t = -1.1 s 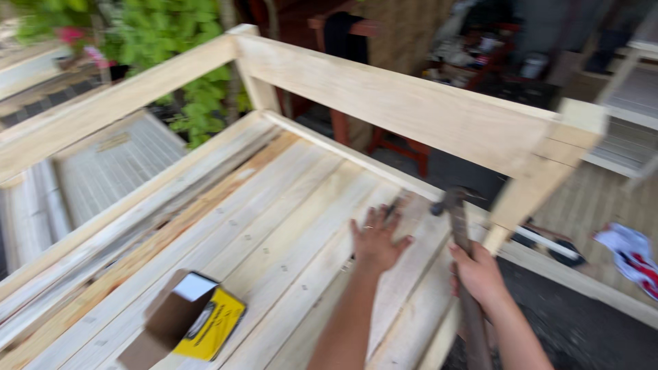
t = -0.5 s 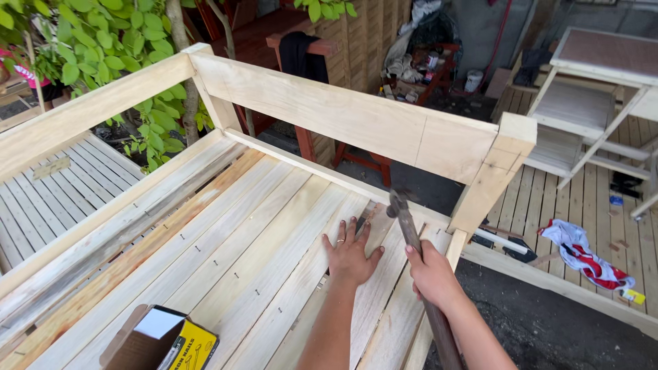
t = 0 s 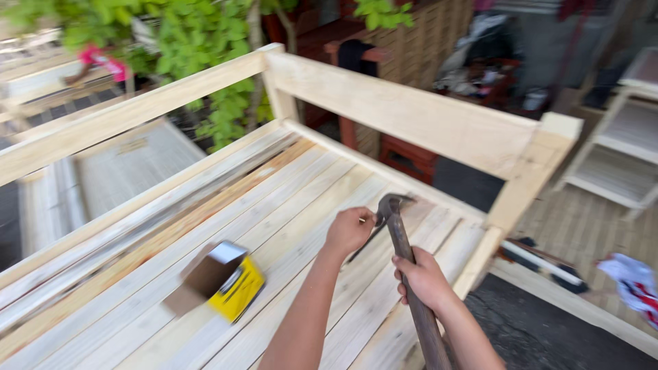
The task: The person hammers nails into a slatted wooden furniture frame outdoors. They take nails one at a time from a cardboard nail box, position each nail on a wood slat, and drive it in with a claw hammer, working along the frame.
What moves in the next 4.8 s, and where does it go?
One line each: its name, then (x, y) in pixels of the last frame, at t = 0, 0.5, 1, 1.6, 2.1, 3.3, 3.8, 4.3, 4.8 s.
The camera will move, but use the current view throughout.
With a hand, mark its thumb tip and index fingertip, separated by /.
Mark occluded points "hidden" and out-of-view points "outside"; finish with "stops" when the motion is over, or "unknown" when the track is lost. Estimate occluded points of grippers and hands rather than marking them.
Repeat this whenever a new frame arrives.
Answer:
claw hammer: (404, 252) (294, 252) (306, 251) (301, 256) (294, 260) (451, 273) (458, 284) (436, 270) (438, 267)
left hand: (374, 221)/(373, 220) (230, 269)/(233, 265) (233, 269)/(249, 263) (236, 264)/(239, 257) (206, 257)/(215, 253) (366, 251)/(368, 249) (396, 209)/(395, 194) (390, 212)/(389, 185) (397, 208)/(394, 206)
right hand: (394, 258)/(397, 263) (287, 273)/(286, 258) (299, 276)/(299, 262) (294, 285)/(293, 271) (289, 287)/(288, 272) (437, 288)/(440, 278) (441, 311)/(446, 299) (426, 298)/(431, 287) (426, 298)/(432, 288)

